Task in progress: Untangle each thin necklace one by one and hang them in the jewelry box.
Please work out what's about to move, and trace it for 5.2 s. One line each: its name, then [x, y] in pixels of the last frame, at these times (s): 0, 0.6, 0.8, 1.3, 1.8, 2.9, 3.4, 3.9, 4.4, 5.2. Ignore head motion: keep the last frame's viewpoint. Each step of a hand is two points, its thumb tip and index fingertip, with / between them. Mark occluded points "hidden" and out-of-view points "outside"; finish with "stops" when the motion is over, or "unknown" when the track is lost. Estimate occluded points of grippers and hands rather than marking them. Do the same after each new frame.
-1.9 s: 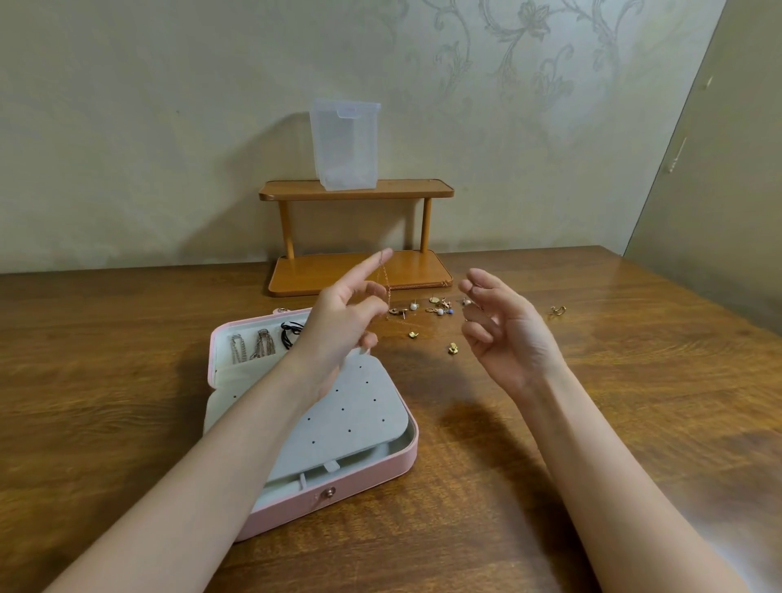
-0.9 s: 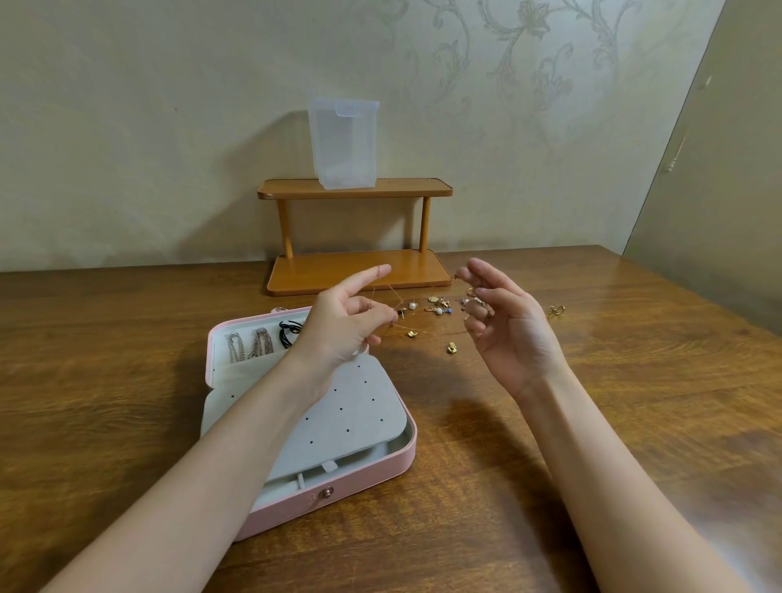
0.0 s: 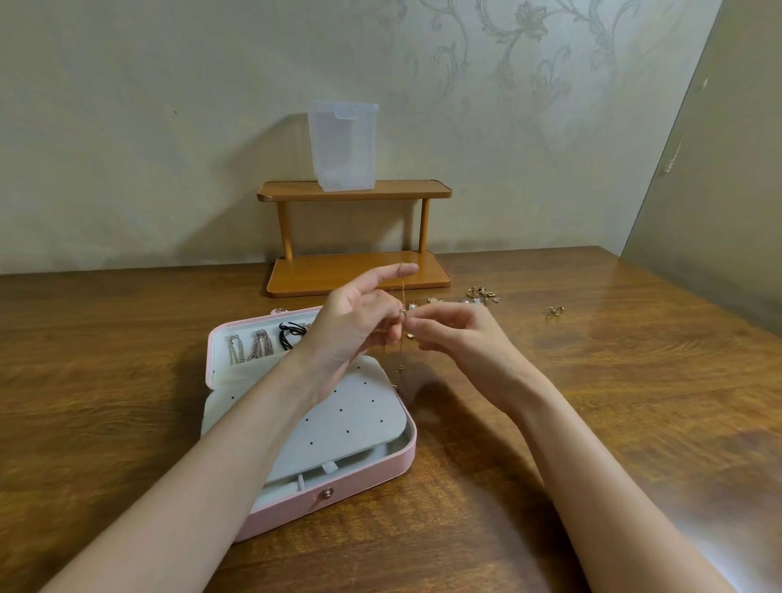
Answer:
thin gold chain necklace: [403, 320] [412, 326] [404, 306] [406, 306] [407, 315] [421, 360] [424, 350] [428, 362] stops
left hand: [401, 301]/[423, 264] [418, 320]/[419, 256] [407, 302]/[394, 246] [406, 299]/[399, 239] [408, 311]/[409, 265] [420, 325]/[418, 323] [426, 315]/[427, 319] [420, 298]/[422, 315] [421, 300]/[424, 308] [430, 312]/[427, 322]
right hand: [404, 323]/[395, 325] [418, 311]/[418, 325] [440, 298]/[439, 306] [435, 302]/[425, 300] [418, 316]/[416, 327] [415, 320]/[417, 338] [421, 305]/[418, 328] [429, 296]/[419, 316] [432, 300]/[416, 319] [431, 301]/[435, 323]

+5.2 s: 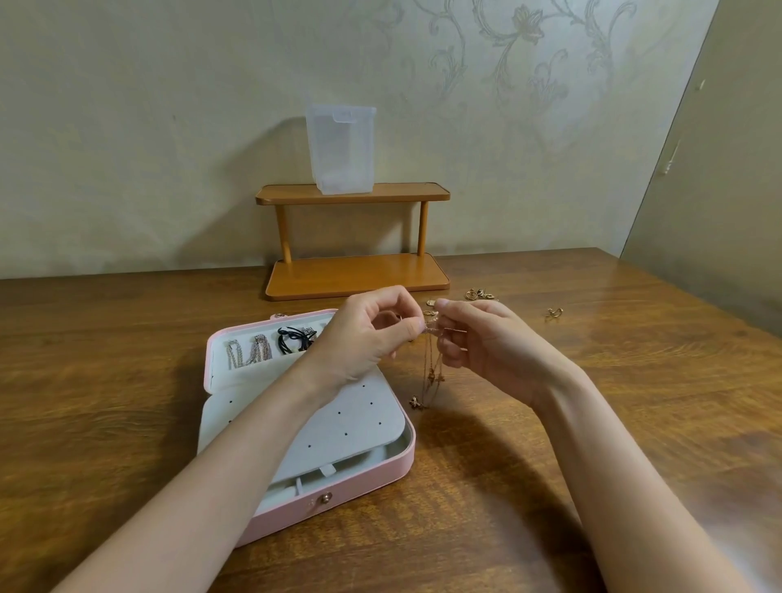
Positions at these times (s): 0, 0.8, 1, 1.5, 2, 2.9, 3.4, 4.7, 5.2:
thin gold chain necklace: [429, 363] [411, 366] [415, 367] [406, 367] [405, 364] [399, 327] [410, 321] [428, 305] [450, 322]
left hand: [428, 315]/[426, 325] [414, 318]/[417, 328] [421, 328]/[418, 338] [406, 305]/[408, 318] [396, 290]/[406, 307] [401, 246]/[408, 250] [358, 259]/[366, 273] [391, 302]/[394, 317] [422, 332]/[434, 328]
right hand: [429, 304]/[434, 326] [414, 331]/[413, 336] [414, 337]/[414, 341] [424, 329]/[421, 338] [405, 339]/[407, 346] [418, 308]/[406, 319] [427, 291]/[444, 319] [468, 290]/[461, 297] [455, 280]/[447, 290]

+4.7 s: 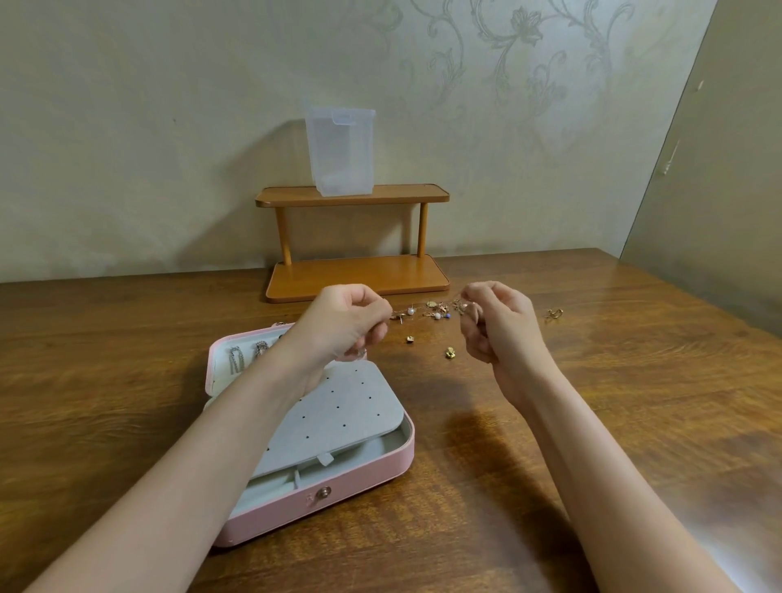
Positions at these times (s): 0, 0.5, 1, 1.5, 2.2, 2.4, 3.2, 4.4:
thin gold chain necklace: [428, 307] [450, 324] [425, 352] [411, 360] [423, 345] [412, 347] [465, 199] [232, 193]
left hand: [390, 304]/[394, 319] [422, 333]/[434, 329] [435, 326]/[434, 319] [412, 314]/[414, 311] [425, 310]/[434, 300] [424, 310]/[430, 319] [296, 256]/[301, 249] [213, 352]/[215, 362]
right hand: [467, 292]/[461, 298] [454, 281]/[447, 292] [420, 301]/[415, 310] [417, 325]/[411, 337] [436, 301]/[430, 315] [435, 297]/[427, 311] [521, 181]/[510, 182] [230, 90]/[212, 109]

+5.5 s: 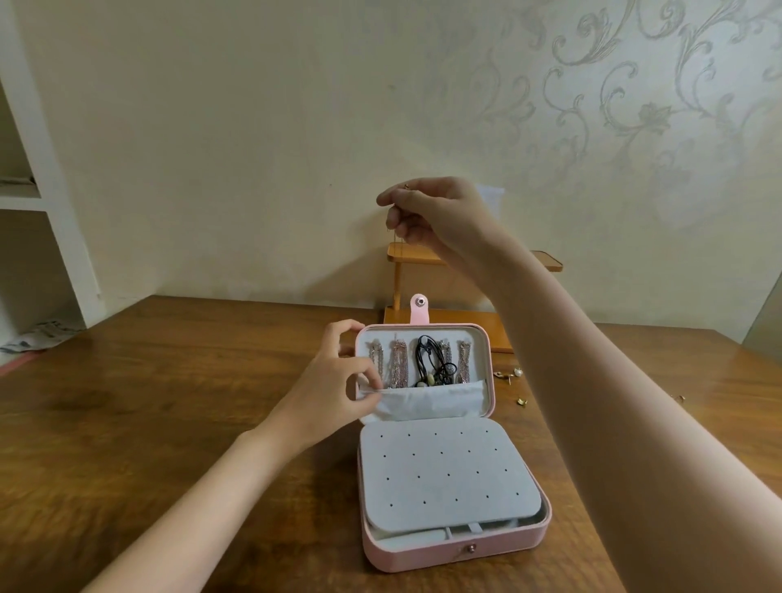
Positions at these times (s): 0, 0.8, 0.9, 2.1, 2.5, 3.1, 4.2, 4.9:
thin gold chain necklace: [392, 275] [380, 287] [382, 292] [432, 379] [432, 362] [408, 314] [415, 333] [418, 359]
left hand: [384, 390]/[377, 387] [384, 347]/[371, 349] [382, 346]/[371, 349] [381, 358]/[376, 331] [379, 360]/[388, 335] [387, 368]/[389, 320] [378, 338]/[371, 324] [382, 342]/[386, 319]
right hand: [394, 197]/[379, 207] [379, 217]/[364, 231] [385, 215]/[371, 226] [422, 381]/[449, 362] [428, 346]/[449, 334] [403, 258]/[426, 280] [418, 286]/[430, 309] [432, 347]/[466, 365]

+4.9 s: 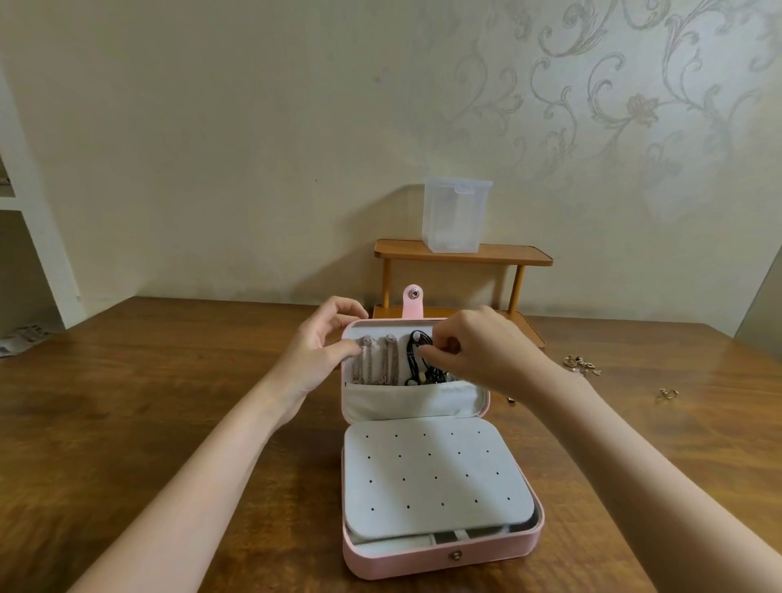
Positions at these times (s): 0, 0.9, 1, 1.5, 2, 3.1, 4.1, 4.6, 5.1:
thin gold chain necklace: [403, 355] [368, 352] [369, 352] [378, 365] [388, 375] [394, 353] [392, 362] stops
left hand: [366, 339]/[370, 314] [361, 331]/[351, 342] [356, 332]/[348, 340] [358, 337]/[351, 319] [368, 332]/[365, 314] [373, 328]/[373, 312] [363, 310]/[384, 314] stops
right hand: [418, 343]/[453, 361] [370, 315]/[384, 331] [366, 316]/[381, 330] [377, 328]/[397, 345] [401, 348]/[386, 349] [383, 382]/[387, 372] [376, 537]/[398, 477] [390, 394]/[391, 373] [443, 331]/[440, 328]

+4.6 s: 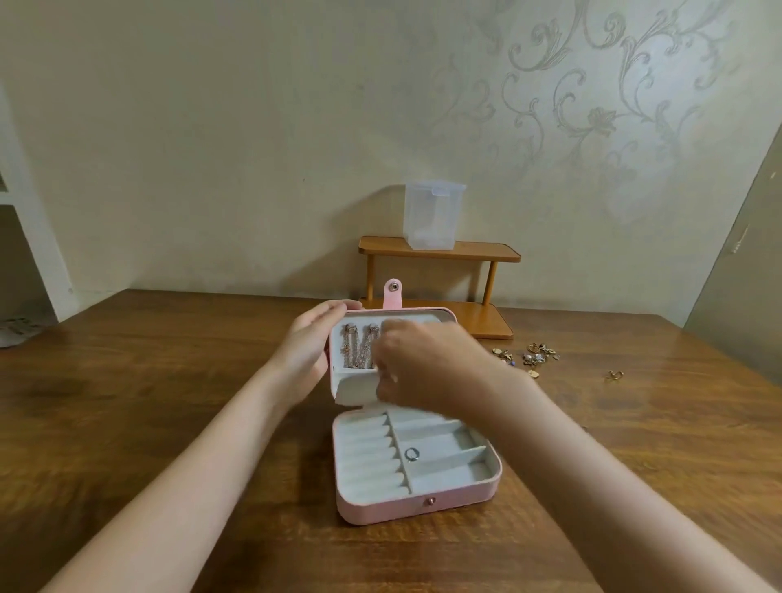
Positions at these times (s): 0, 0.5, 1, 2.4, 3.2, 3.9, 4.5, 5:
left hand: [346, 304]/[363, 307] [349, 305]/[368, 307] [344, 309]/[361, 310] [350, 307]/[368, 307] [348, 308]/[365, 307] [349, 307]/[366, 308] [351, 298]/[373, 309] [359, 321]/[364, 315]
right hand: [368, 371]/[370, 354] [416, 319]/[414, 317] [398, 343]/[401, 338] [408, 372]/[383, 336] [435, 359]/[418, 364] [414, 486]/[414, 435] [410, 320]/[414, 295] [421, 320]/[423, 315]

